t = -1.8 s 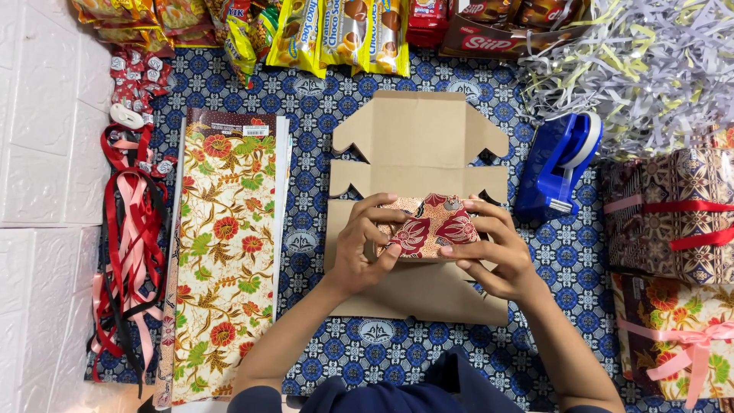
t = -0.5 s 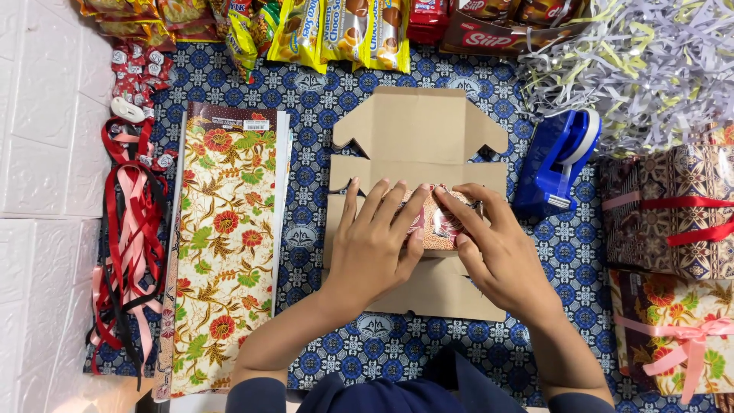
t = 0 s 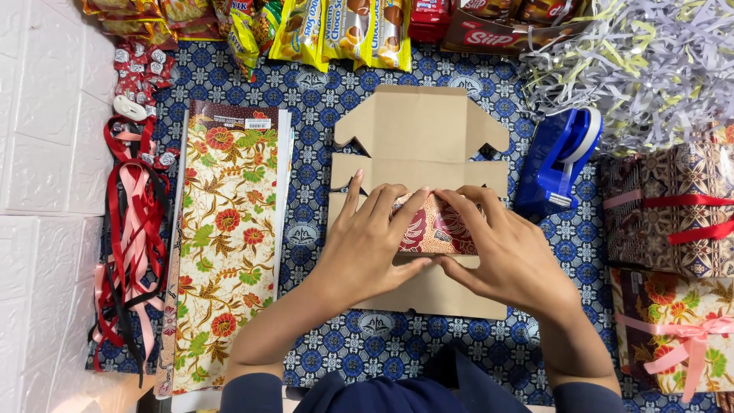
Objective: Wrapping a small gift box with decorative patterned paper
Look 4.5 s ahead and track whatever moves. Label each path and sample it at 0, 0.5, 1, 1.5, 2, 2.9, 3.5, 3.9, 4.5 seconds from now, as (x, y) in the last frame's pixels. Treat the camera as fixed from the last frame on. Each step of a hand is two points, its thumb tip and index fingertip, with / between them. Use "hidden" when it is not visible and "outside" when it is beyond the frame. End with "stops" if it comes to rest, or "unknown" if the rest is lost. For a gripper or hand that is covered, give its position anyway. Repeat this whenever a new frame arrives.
small box wrapped in peach and red patterned paper: (431, 224) (435, 230) (422, 159) (420, 165) (421, 172) stops
left hand: (422, 260)/(424, 192) (420, 265)/(433, 198) (413, 208)/(421, 196) (406, 230)/(415, 213) (399, 166)/(399, 135) (393, 163)/(393, 128) (390, 164)/(388, 129) (370, 173)/(362, 146) (374, 224)/(375, 190)
right hand: (445, 259)/(439, 193) (441, 265)/(444, 201) (424, 216)/(427, 199) (427, 229)/(421, 213) (492, 176)/(483, 148) (490, 143)/(473, 123) (469, 193)/(454, 170) (478, 210)/(462, 198) (462, 226)/(459, 205)

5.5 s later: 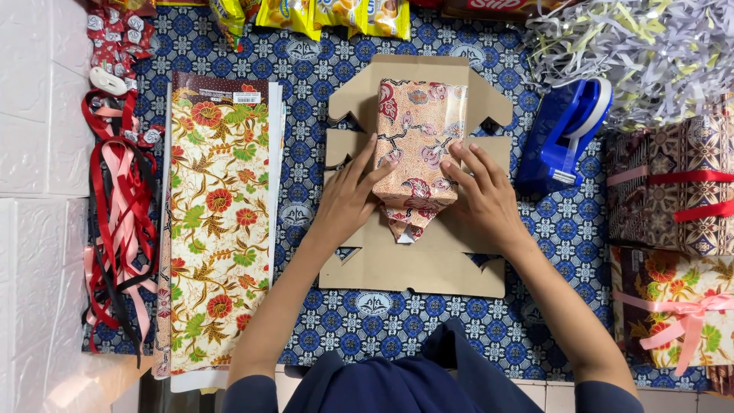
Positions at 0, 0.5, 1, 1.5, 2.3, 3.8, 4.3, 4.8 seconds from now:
small box wrapped in peach and red patterned paper: (420, 145) (420, 142) (420, 126) (420, 126) (419, 126) (421, 204) (420, 194) (428, 185)
left hand: (369, 193)/(397, 162) (372, 195)/(400, 167) (388, 177)/(417, 176) (391, 183)/(417, 183) (391, 200)/(395, 188) (404, 235)/(386, 228) (407, 239)/(395, 169) (392, 216)/(388, 196)
right hand: (454, 194)/(441, 159) (452, 196)/(435, 170) (451, 178)/(427, 163) (442, 179)/(421, 186) (434, 189)/(442, 191) (452, 223)/(445, 235) (448, 228)/(462, 165) (455, 228)/(473, 199)

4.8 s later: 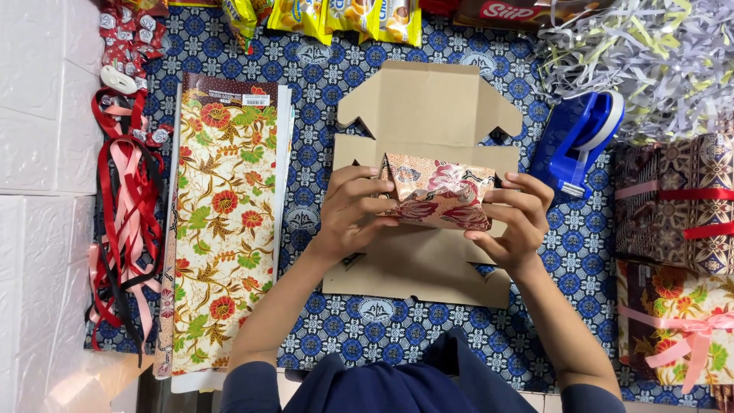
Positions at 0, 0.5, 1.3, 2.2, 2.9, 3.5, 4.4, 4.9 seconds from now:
small box wrapped in peach and red patterned paper: (437, 194) (436, 197) (433, 205) (432, 202) (433, 201) (431, 202) (434, 209) (435, 215)
left hand: (399, 223)/(396, 204) (394, 218)/(393, 214) (394, 223)/(397, 216) (401, 230)/(414, 214) (395, 216)/(417, 200) (398, 209)/(426, 179) (427, 213)/(426, 171) (442, 242)/(427, 178)
right hand: (462, 238)/(481, 209) (468, 233)/(478, 221) (467, 237)/(492, 229) (463, 233)/(449, 230) (473, 222)/(441, 203) (479, 212)/(443, 188) (463, 215)/(441, 175) (429, 246)/(441, 177)

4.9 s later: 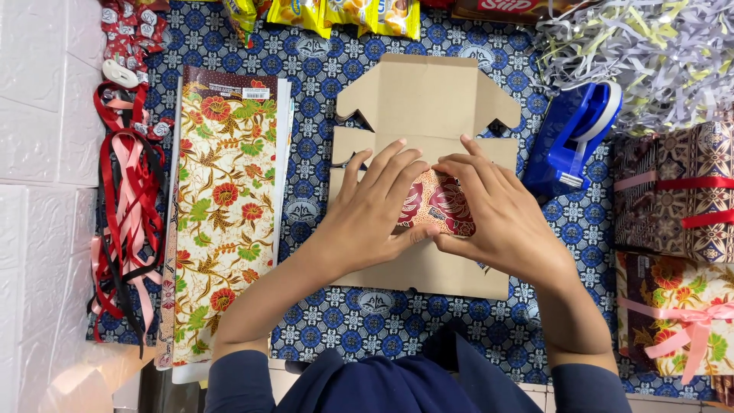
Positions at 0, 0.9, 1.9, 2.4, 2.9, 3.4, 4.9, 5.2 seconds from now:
small box wrapped in peach and red patterned paper: (434, 203) (432, 206) (437, 218) (429, 249) (431, 243) (436, 243) (431, 244) (437, 245)
left hand: (440, 229)/(425, 167) (432, 239)/(429, 169) (398, 227)/(418, 216) (382, 263)/(432, 219) (403, 203)/(412, 193) (426, 223)/(457, 207) (460, 292)/(445, 293) (453, 301)/(442, 283)
right hand: (428, 234)/(439, 166) (436, 238)/(442, 173) (460, 262)/(449, 243) (477, 267)/(443, 228) (461, 220)/(480, 179) (472, 224)/(459, 228) (486, 292)/(488, 291) (495, 302)/(493, 295)

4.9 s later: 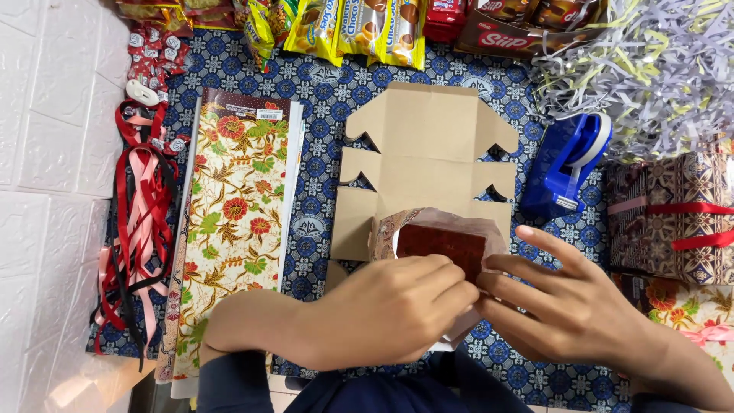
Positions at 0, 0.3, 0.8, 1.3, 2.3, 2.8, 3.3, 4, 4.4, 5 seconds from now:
small box wrapped in peach and red patterned paper: (438, 258) (442, 261) (451, 248) (450, 238) (441, 218) (434, 244) (436, 240) (424, 232) (424, 226) (426, 193)
left hand: (466, 304)/(452, 305) (456, 316)/(446, 299) (478, 324)/(395, 284) (422, 240)/(408, 262) (424, 244)/(391, 235) (410, 241)/(400, 185) (384, 209)/(394, 209) (374, 191)/(391, 180) (384, 181)/(388, 177) (385, 217)/(393, 138)
right hand: (490, 305)/(491, 305) (499, 315)/(496, 308) (534, 297)/(537, 278) (509, 283)/(530, 263) (486, 236)/(492, 243) (455, 290)/(463, 282) (429, 291)/(392, 246) (455, 230)/(392, 179) (441, 182)/(458, 186) (500, 186)/(487, 137)

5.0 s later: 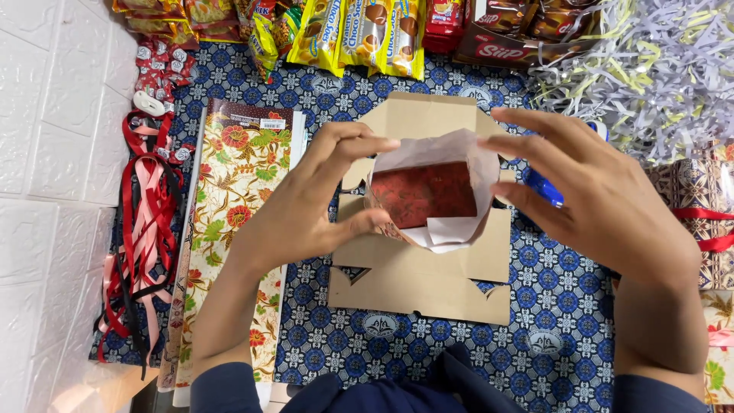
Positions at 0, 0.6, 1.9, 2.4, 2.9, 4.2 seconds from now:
small box wrapped in peach and red patterned paper: (427, 197) (427, 196) (456, 240) (458, 245) (462, 251) (456, 228)
left hand: (387, 221)/(394, 145) (399, 239)/(380, 158) (419, 276)/(406, 196) (427, 276)/(424, 198) (429, 282)/(426, 203) (419, 270)/(396, 201)
right hand: (499, 191)/(485, 143) (499, 231)/(493, 227) (490, 227)/(480, 169) (496, 196)/(473, 194) (453, 213)/(441, 199) (538, 236)/(528, 227)

